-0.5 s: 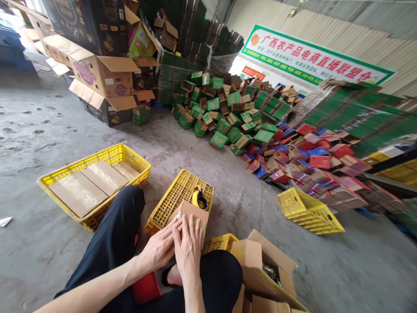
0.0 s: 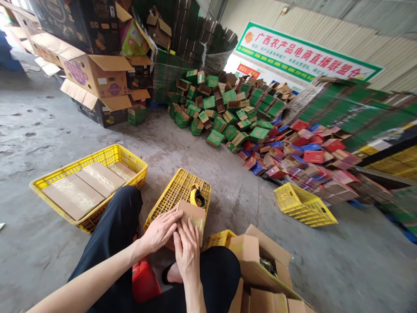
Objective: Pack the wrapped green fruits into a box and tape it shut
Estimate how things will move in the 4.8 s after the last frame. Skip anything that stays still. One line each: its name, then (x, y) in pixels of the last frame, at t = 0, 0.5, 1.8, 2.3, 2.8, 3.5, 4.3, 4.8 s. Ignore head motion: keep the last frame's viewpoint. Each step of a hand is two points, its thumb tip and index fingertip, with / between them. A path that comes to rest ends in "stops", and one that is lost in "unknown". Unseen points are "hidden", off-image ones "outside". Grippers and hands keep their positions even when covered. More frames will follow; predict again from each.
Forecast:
small taped brown cardboard box: (188, 223) (189, 222) (185, 246) (177, 228) (181, 225) (182, 228) (182, 225) (182, 224)
left hand: (175, 225)/(183, 213) (191, 229)/(194, 217) (170, 225)/(170, 228) (158, 215)/(156, 206) (164, 219)/(163, 207) (175, 246)/(174, 217) (166, 236)/(170, 214) (164, 234)/(170, 218)
right hand: (175, 234)/(176, 218) (194, 240)/(194, 229) unknown

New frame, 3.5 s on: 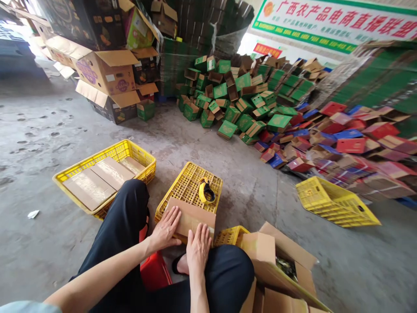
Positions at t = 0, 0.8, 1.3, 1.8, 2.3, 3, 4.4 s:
left hand: (182, 240)/(181, 212) (173, 230)/(177, 208) (171, 228)/(177, 213) (177, 232)/(185, 218) (174, 232)/(184, 217) (169, 232)/(178, 214) (160, 219)/(167, 200)
right hand: (191, 231)/(199, 224) (191, 234)/(208, 227) (187, 234)/(202, 226) (184, 231)/(186, 219) (183, 226)/(185, 216) (182, 220)/(185, 211) (167, 209)/(166, 201)

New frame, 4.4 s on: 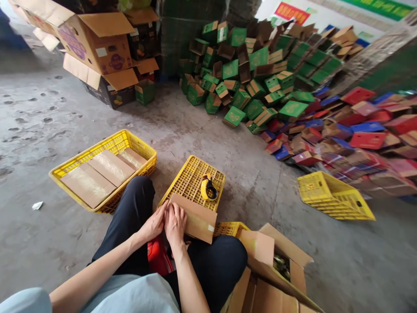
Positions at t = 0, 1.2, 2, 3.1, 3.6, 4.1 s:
left hand: (161, 219)/(168, 202) (171, 230)/(179, 212) (169, 229)/(176, 212) (202, 257)/(213, 232) (183, 234)/(194, 215) (192, 235)/(194, 217)
right hand: (168, 212)/(167, 202) (208, 232)/(210, 223) (195, 237)/(202, 228) (214, 236)/(212, 218) (210, 231)/(211, 217) (197, 233)/(203, 218)

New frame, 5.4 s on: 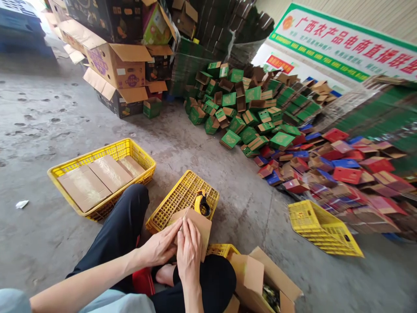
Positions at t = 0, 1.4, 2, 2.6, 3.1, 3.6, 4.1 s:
small taped brown cardboard box: (191, 232) (191, 232) (199, 240) (180, 228) stops
left hand: (173, 245)/(182, 221) (178, 243)/(188, 221) (176, 233)/(177, 238) (159, 227)/(158, 212) (167, 240)/(171, 215) (166, 235)/(175, 217) (159, 234)/(166, 211)
right hand: (180, 233)/(183, 218) (173, 247)/(186, 230) (206, 244)/(222, 236) (197, 243)/(202, 237) (182, 237)/(191, 230) (172, 228)/(174, 218) (188, 237)/(195, 230)

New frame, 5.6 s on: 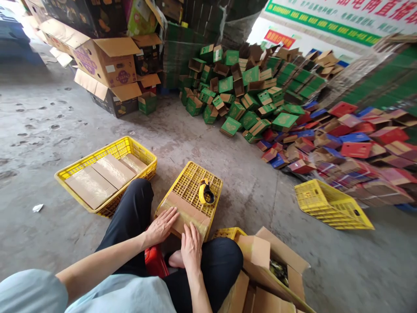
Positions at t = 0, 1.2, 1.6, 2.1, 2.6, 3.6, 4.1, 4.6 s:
small taped brown cardboard box: (184, 218) (185, 219) (186, 220) (187, 220) (185, 219) (185, 216) (185, 209) (200, 218)
left hand: (167, 232)/(180, 214) (166, 227)/(173, 205) (163, 225)/(172, 205) (164, 226)/(172, 206) (171, 233)/(177, 214) (171, 206)/(171, 198) (188, 229)/(193, 203) (202, 246)/(211, 223)
right hand: (184, 233)/(184, 223) (188, 238)/(194, 229) (201, 240)/(202, 234) (194, 243)/(200, 234) (187, 236)/(193, 229) (198, 227)/(210, 221) (199, 219)/(199, 212) (215, 230)/(218, 216)

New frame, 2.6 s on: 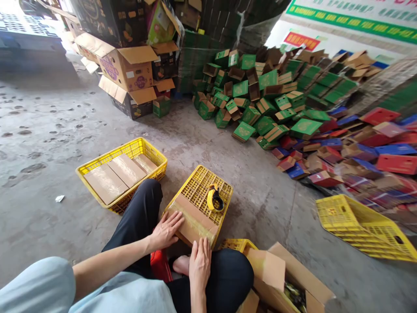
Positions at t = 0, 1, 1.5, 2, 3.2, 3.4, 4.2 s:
small taped brown cardboard box: (192, 224) (191, 221) (192, 214) (207, 225) stops
left hand: (177, 237)/(184, 218) (178, 210)/(179, 202) (195, 235)/(201, 209) (208, 255)/(219, 232) (194, 243)/(207, 224) (194, 241)/(207, 224) (191, 236)/(205, 216)
right hand: (193, 243)/(199, 236) (205, 234)/(217, 230) (206, 226)/(206, 219) (224, 239)/(226, 225) (202, 223)/(206, 213) (203, 223)/(205, 213) (205, 226)/(207, 217)

